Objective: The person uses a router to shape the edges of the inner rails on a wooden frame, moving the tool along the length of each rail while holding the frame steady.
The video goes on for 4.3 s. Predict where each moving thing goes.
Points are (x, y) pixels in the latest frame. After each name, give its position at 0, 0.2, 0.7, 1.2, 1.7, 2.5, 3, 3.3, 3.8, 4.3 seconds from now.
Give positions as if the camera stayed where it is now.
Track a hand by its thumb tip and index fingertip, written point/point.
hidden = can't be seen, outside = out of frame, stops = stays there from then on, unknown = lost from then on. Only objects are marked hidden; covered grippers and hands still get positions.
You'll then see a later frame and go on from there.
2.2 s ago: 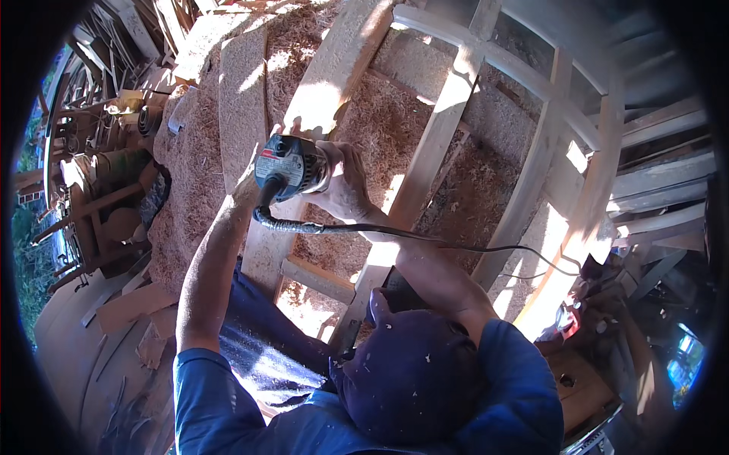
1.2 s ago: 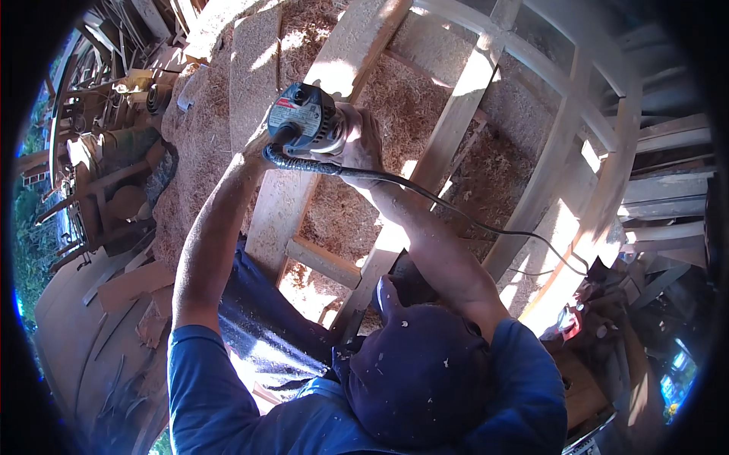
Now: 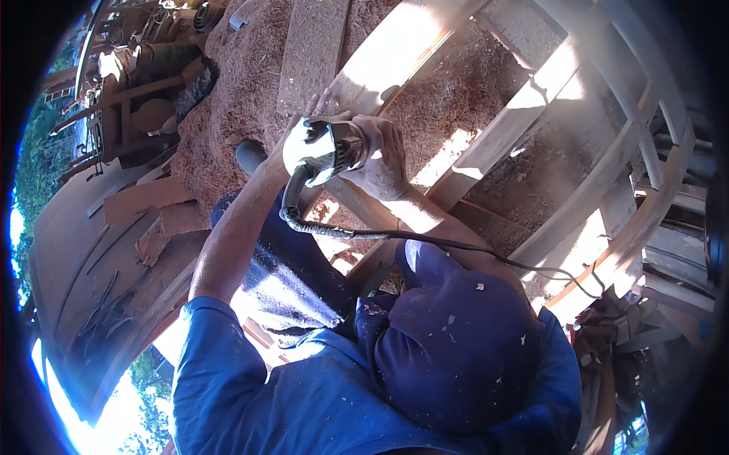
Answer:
blue-grey corded trim router: (326, 149) (333, 137) (377, 68) (353, 97) (312, 163) (299, 188) (329, 147) (388, 59) (319, 147) (299, 174)
left hand: (352, 145)/(355, 109) (352, 143)/(355, 107) (374, 115)/(378, 81) (358, 124)/(363, 92) (330, 154)/(329, 124) (318, 184)/(316, 151) (341, 148)/(345, 117) (375, 117)/(376, 83) (318, 167)/(316, 147) (329, 208)/(328, 182)
right hand: (333, 162)/(358, 119) (338, 151)/(365, 107) (363, 107)/(398, 65) (345, 124)/(379, 82) (328, 173)/(342, 131) (322, 199)/(321, 153) (337, 162)/(352, 117) (371, 106)/(395, 70) (334, 167)/(340, 124) (327, 193)/(318, 152)

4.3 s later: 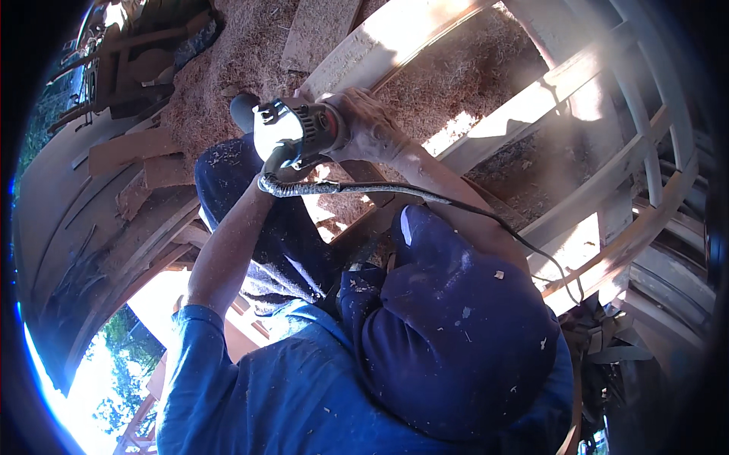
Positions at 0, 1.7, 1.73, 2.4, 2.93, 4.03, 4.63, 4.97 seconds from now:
blue-grey corded trim router: (296, 130) (502, 40) (502, 40) (566, 38) (601, 55) (671, 188) (662, 104) (664, 128)
left hand: (321, 170)/(323, 144) (338, 116)/(327, 63) (337, 116)/(327, 63) (350, 106)/(334, 67) (355, 103)/(338, 65) (359, 98)/(337, 66) (488, 152)/(485, 100) (585, 106)/(598, 60)
right hand: (324, 151)/(321, 105) (458, 34)/(485, 16) (460, 34)/(488, 17) (527, 43)/(546, 33) (588, 62)/(578, 40) (640, 147)/(673, 170) (632, 90)/(661, 109) (637, 113)/(662, 125)

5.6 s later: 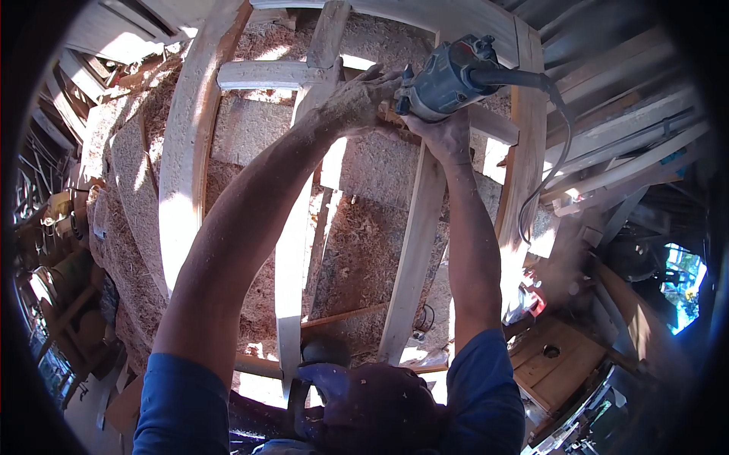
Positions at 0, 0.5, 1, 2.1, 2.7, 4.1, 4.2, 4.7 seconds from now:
blue-grey corded trim router: (447, 82) (462, 91) (466, 92) (400, 63) (437, 77) (391, 63) (398, 66) (439, 78)
left hand: (397, 146)/(411, 77) (401, 145)/(422, 94) (401, 141)/(424, 82) (353, 132)/(376, 62) unknown
right hand: (401, 114)/(429, 82) (412, 116)/(441, 88) (418, 115)/(451, 91) (359, 100)/(399, 68) (393, 107)/(429, 76) (345, 104)/(386, 63) (349, 106)/(390, 65) (391, 104)/(431, 76)

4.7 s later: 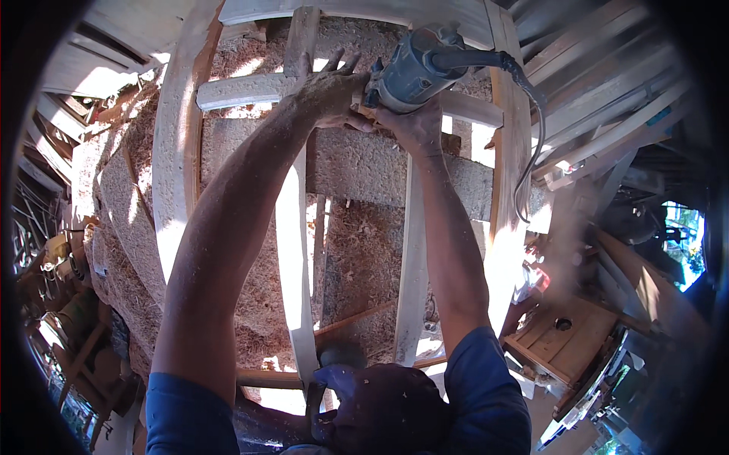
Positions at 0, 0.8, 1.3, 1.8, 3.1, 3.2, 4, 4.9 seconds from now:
blue-grey corded trim router: (416, 72) (327, 62) (316, 60) (361, 61) (322, 57) (326, 62) (325, 65) (314, 139)
left hand: (364, 137)/(372, 70) (304, 139)/(296, 66) (290, 137)/(292, 70) (317, 136)/(323, 61) (300, 137)/(295, 64) (302, 147)/(298, 71) (297, 144)/(296, 66) (294, 205)/(293, 125)
right hand: (372, 105)/(408, 71) (297, 114)/(327, 62) (291, 108)/(325, 60) (320, 112)/(353, 68) (294, 111)/(324, 64) (298, 120)/(324, 72) (294, 119)/(322, 73) (289, 184)/(313, 140)

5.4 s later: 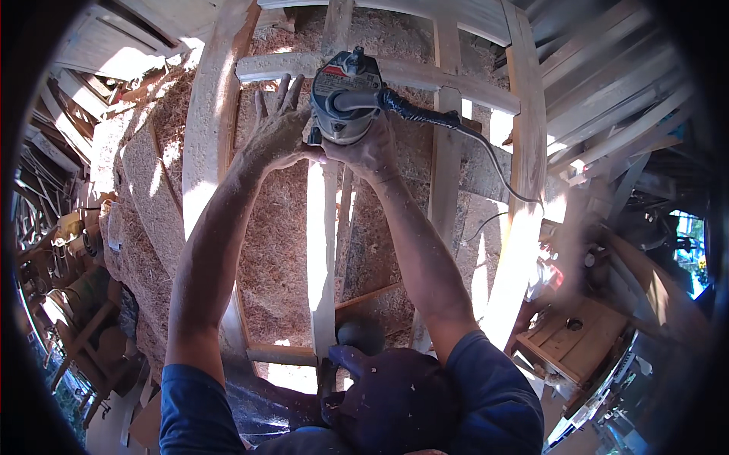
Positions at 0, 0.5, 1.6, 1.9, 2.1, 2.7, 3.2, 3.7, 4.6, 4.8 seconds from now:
blue-grey corded trim router: (346, 99) (349, 75) (321, 93) (313, 140) (311, 142) (320, 123) (336, 74) (317, 117) (325, 186) (325, 180)
left hand: (323, 167)/(322, 96) (320, 148)/(327, 77) (319, 163)/(316, 117) (310, 192)/(313, 145) (309, 198)/(310, 149) (315, 182)/(311, 143) (321, 143)/(322, 95) (311, 183)/(314, 138) (317, 215)/(309, 162) (318, 216)/(311, 163)
right hand: (323, 138)/(346, 101) (324, 119)/(356, 73) (315, 139)/(351, 91) (307, 186)/(347, 138) (304, 194)/(348, 142) (311, 170)/(346, 121) (316, 120)/(355, 74) (307, 168)/(344, 117) (315, 209)/(346, 177) (312, 214)/(345, 178)

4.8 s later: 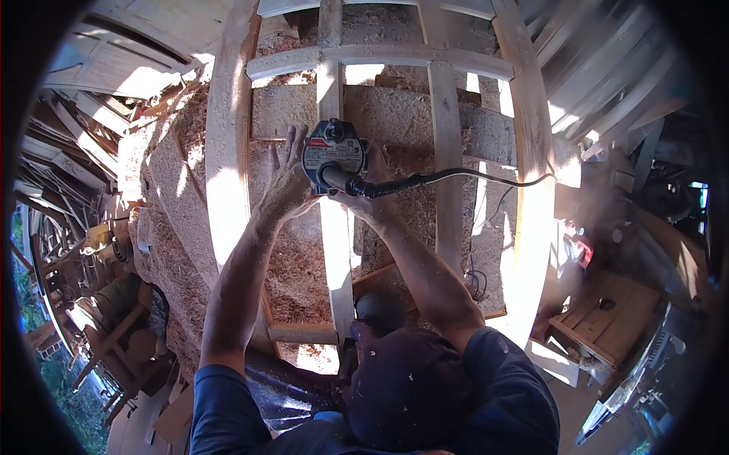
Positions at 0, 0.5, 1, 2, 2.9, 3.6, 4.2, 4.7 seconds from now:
blue-grey corded trim router: (335, 157) (354, 131) (341, 92) (340, 93) (349, 166) (366, 255) (347, 139) (348, 252)
left hand: (333, 193)/(323, 145) (336, 184)/(326, 126) (336, 158)/(325, 111) (340, 165)/(329, 113) (332, 213)/(329, 153) (340, 251)/(339, 215) (330, 199)/(325, 134) (333, 249)/(331, 214)
right hand: (323, 185)/(350, 149) (320, 173)/(349, 132) (325, 141)/(349, 95) (328, 144)/(349, 95) (328, 212)/(346, 170) (344, 260)/(359, 224) (330, 181)/(349, 141) (335, 264)/(353, 227)

